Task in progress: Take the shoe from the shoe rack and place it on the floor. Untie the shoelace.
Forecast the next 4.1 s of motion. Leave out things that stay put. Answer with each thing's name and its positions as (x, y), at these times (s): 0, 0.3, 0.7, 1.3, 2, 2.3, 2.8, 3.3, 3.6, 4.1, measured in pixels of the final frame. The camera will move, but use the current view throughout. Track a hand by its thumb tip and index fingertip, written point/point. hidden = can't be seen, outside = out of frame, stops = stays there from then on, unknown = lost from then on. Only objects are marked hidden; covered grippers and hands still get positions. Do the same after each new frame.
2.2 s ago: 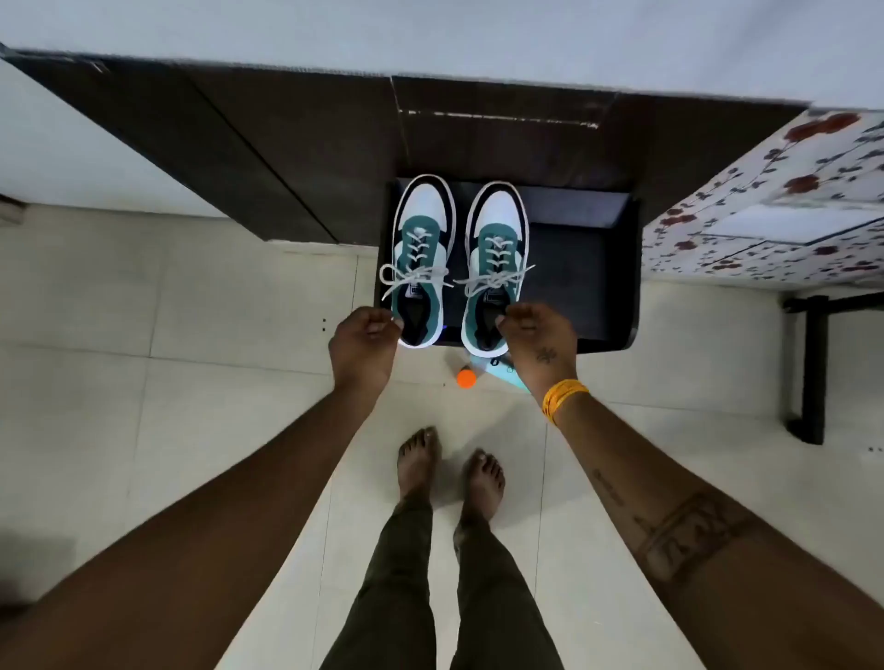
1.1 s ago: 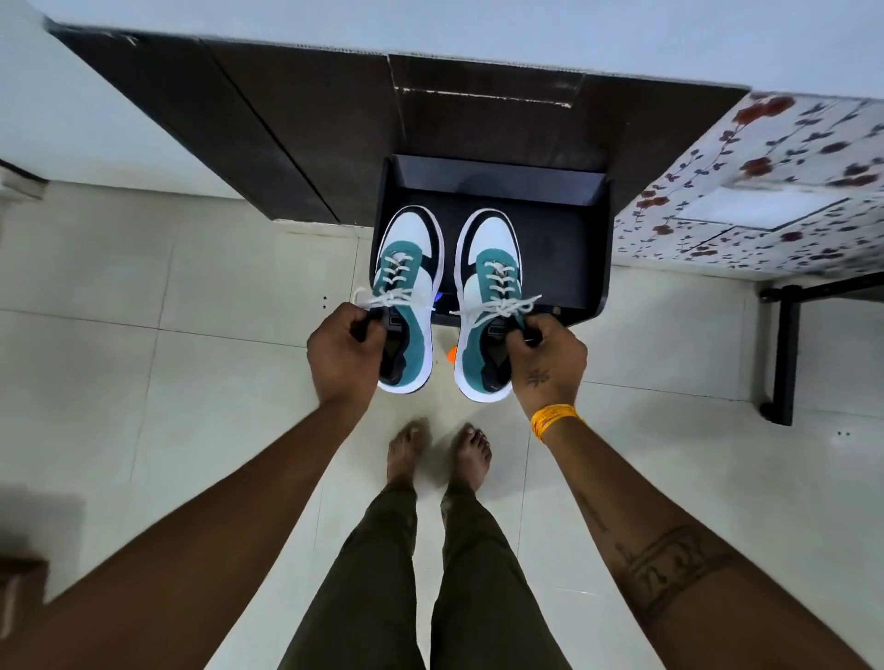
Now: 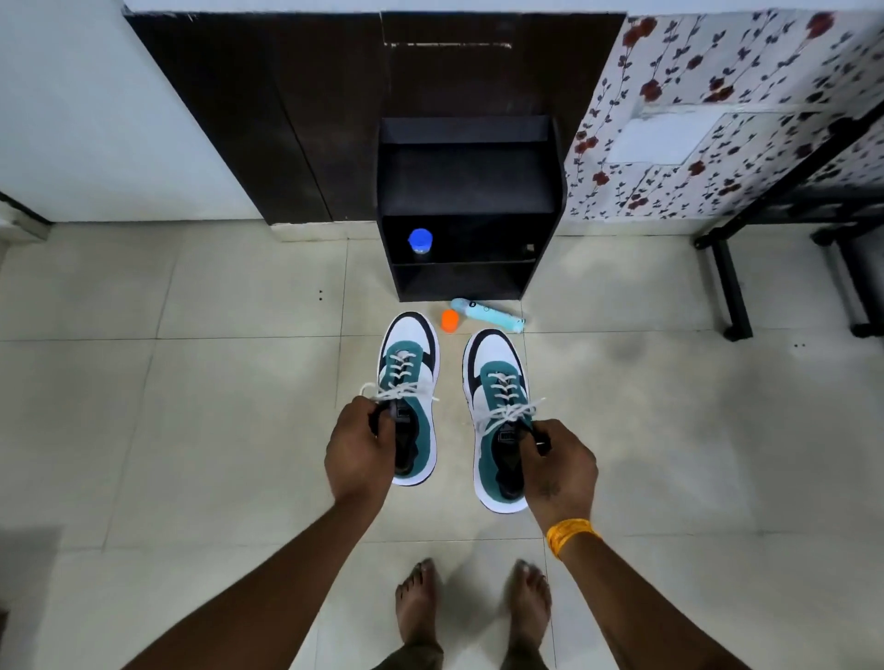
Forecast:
white and teal sneaker: (407, 398) (428, 415) (436, 413) (433, 420) stops
white shoelace: (399, 388) (424, 409) (435, 410) (434, 423) stops
left hand: (382, 409)/(377, 421) (410, 427)/(409, 433) (423, 421)/(420, 423) (425, 432)/(423, 433) (428, 430)/(427, 425) (411, 422)/(410, 426) (420, 424)/(423, 421) (418, 426)/(422, 421) (415, 426)/(420, 424) (424, 423)/(428, 420)
right hand: (529, 435)/(527, 437) (514, 440)/(512, 444) (509, 430)/(507, 431) (495, 434)/(500, 423) (438, 424)/(437, 422) (448, 422)/(451, 426) (442, 424)/(443, 423) (438, 425)/(437, 422) (450, 427)/(453, 428) (436, 424)/(431, 419)

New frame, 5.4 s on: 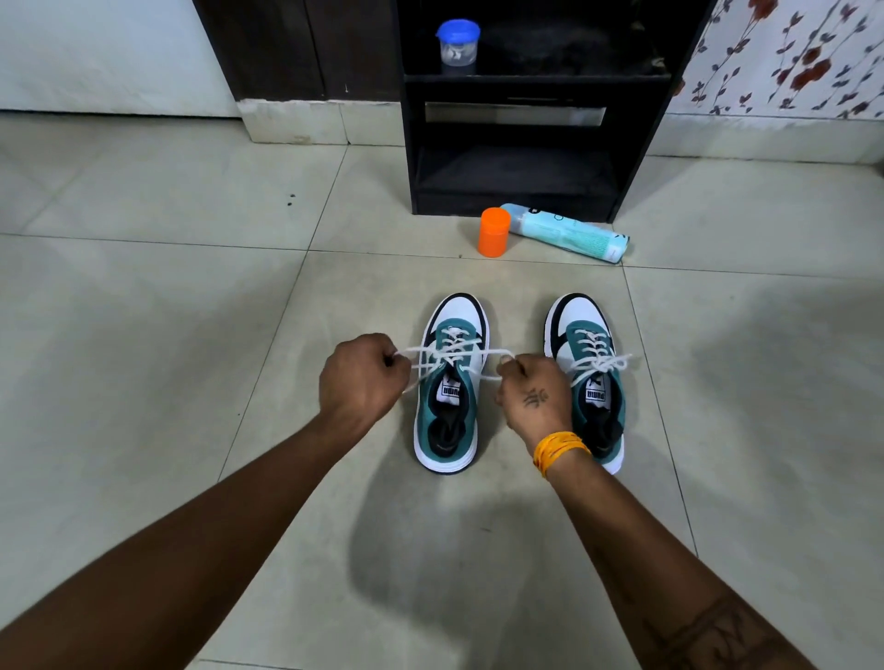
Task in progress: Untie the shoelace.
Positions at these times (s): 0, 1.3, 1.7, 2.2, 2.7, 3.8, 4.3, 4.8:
white shoelace: (450, 354) (437, 363) (447, 356) (447, 356) (432, 360) (430, 362) (436, 363) (443, 362)
left hand: (394, 355)/(394, 359) (361, 395)/(388, 417) (438, 374)/(421, 378) (416, 391)/(408, 404) (398, 342)/(401, 347) (376, 375)/(386, 378) (428, 394)/(423, 396) (427, 394)/(423, 399)
right hand: (503, 351)/(501, 377) (460, 375)/(478, 387) (461, 379)/(476, 383) (466, 393)/(474, 404) (468, 394)/(476, 405) (465, 395)/(475, 405) (455, 380)/(442, 359) (466, 379)/(456, 359)

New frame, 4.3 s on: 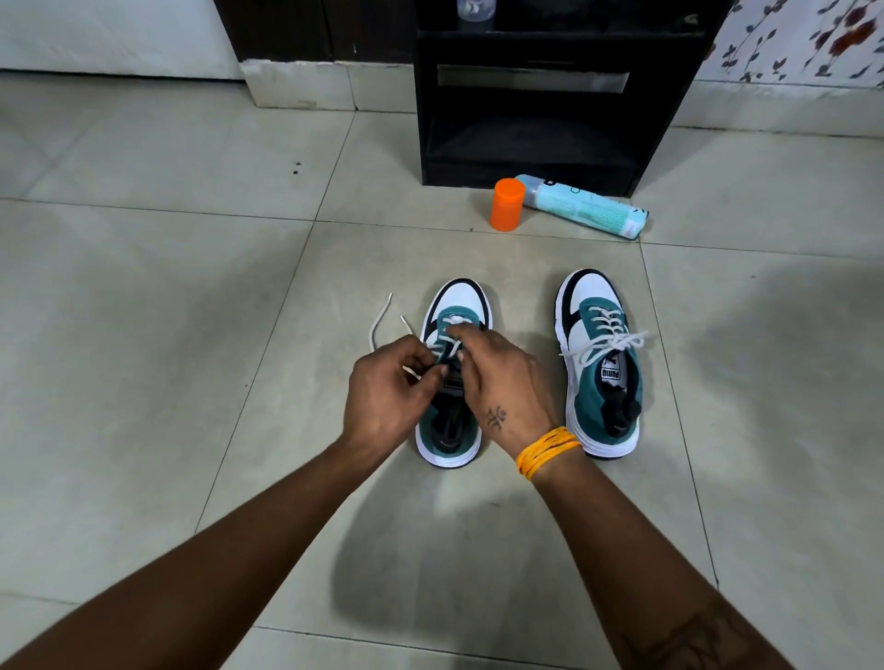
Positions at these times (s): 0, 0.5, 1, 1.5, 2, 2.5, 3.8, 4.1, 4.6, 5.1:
left hand: (439, 369)/(434, 370) (438, 368)/(433, 373) (437, 368)/(434, 373) (436, 368)/(432, 373) (439, 362)/(431, 369) (440, 337)/(445, 336) (416, 341)/(435, 321) (396, 322)/(410, 314) (402, 325)/(419, 321) (406, 328)/(422, 327)
right hand: (467, 355)/(453, 333) (478, 354)/(468, 334) (479, 355)/(470, 332) (480, 355)/(471, 331) (475, 359)/(480, 352) (473, 380)/(474, 364) stops

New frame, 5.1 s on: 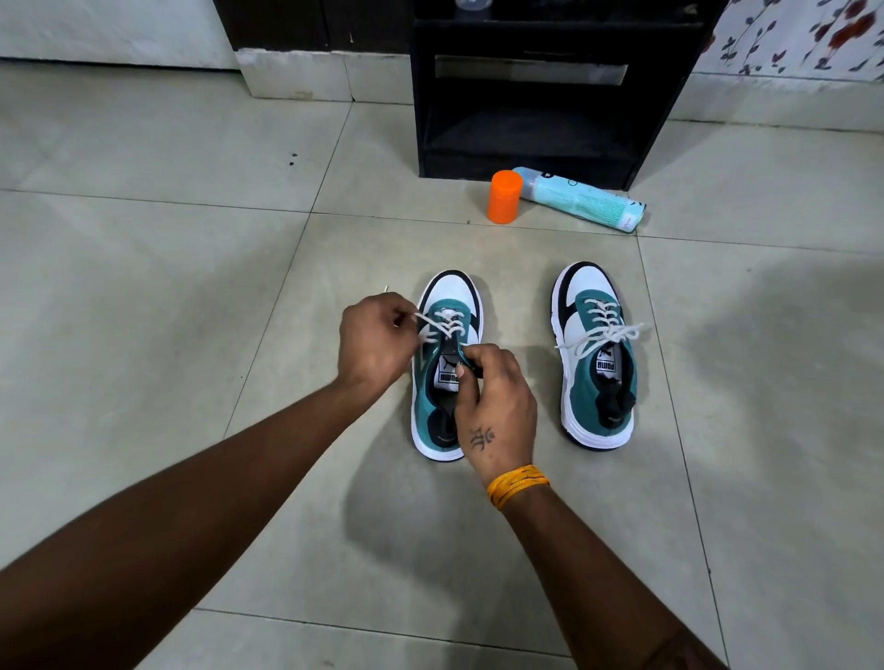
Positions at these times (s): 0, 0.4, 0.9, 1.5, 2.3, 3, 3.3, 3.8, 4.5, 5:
white shoelace: (438, 325) (429, 323) (452, 324) (459, 325) (451, 324) (454, 323) (459, 326) (448, 319) (441, 325) (437, 323)
left hand: (401, 320)/(417, 319) (413, 332)/(405, 321) (429, 358)/(422, 362) (428, 358)/(422, 362) (430, 358)/(425, 364) (430, 359)/(425, 363) (430, 357)/(424, 362) (433, 362)/(423, 361) (430, 343)/(416, 348) (409, 315)/(415, 316)
right hand: (468, 370)/(467, 356) (469, 350)/(469, 349) (481, 326)/(478, 325) (491, 323)/(490, 317) (481, 327)/(483, 324) (485, 329)/(481, 309) (499, 326)/(505, 324) (446, 364)/(463, 345) (461, 358)/(468, 357) (466, 361)/(470, 360)

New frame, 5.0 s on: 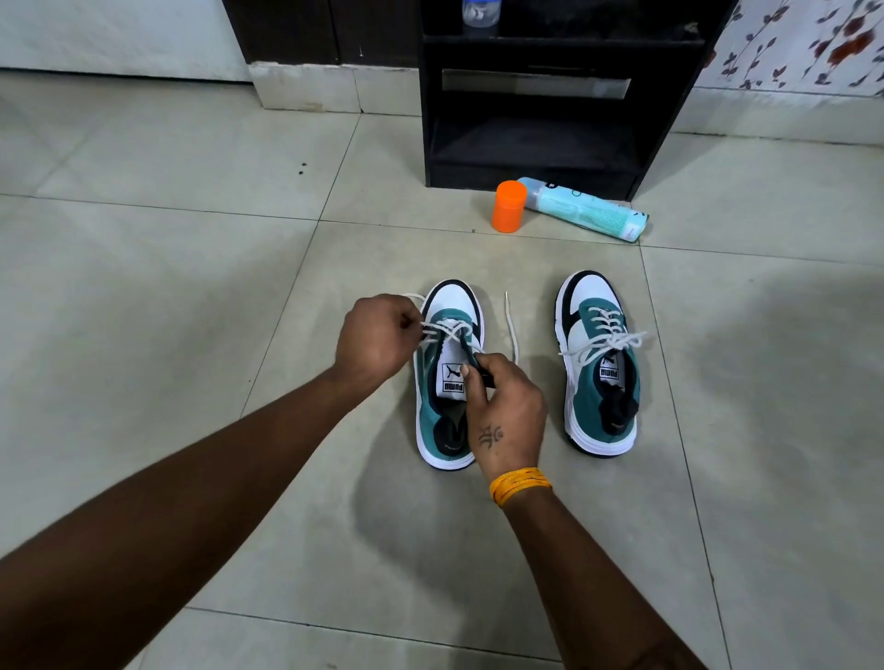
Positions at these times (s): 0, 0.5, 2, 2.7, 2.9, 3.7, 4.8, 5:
white shoelace: (442, 329) (439, 327) (451, 330) (440, 329) (451, 331) (419, 332) (451, 328) (449, 329)
left hand: (415, 321)/(421, 322) (397, 318)/(402, 321) (428, 331)/(434, 328) (414, 321)/(423, 315) (426, 329)/(434, 323) (381, 326)/(376, 317) (430, 362)/(423, 360) (431, 363)/(424, 361)
right hand: (471, 366)/(475, 365) (472, 368)/(475, 369) (467, 368)/(470, 363) (468, 369)/(470, 367) (467, 369)/(469, 367) (466, 368)/(469, 370) (481, 339)/(468, 312) (477, 337)/(473, 326)

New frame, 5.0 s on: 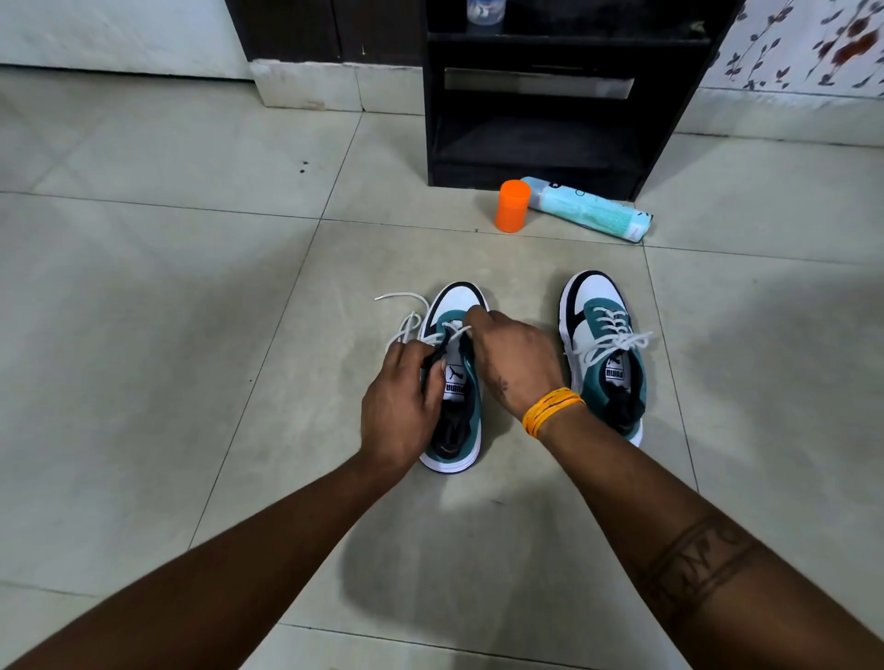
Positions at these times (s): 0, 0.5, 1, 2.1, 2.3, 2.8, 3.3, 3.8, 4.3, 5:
white shoelace: (453, 329) (449, 329) (449, 329) (465, 330) (463, 330) (462, 327) (455, 326) (451, 323) (451, 318) (437, 318)
left hand: (437, 363)/(428, 361) (437, 362)/(428, 362) (437, 361)/(428, 359) (439, 362)/(428, 362) (438, 362)/(426, 362) (440, 362)/(428, 363) (432, 330)/(448, 321) (433, 320)/(438, 314) (443, 309)/(441, 317) (422, 302)/(429, 307)
right hand: (482, 337)/(478, 325) (478, 344)/(471, 328) (476, 349)/(466, 328) (514, 332)/(515, 325) (495, 340)/(486, 317) (495, 325)/(496, 305) (464, 370)/(471, 346) (470, 371)/(475, 345) stops

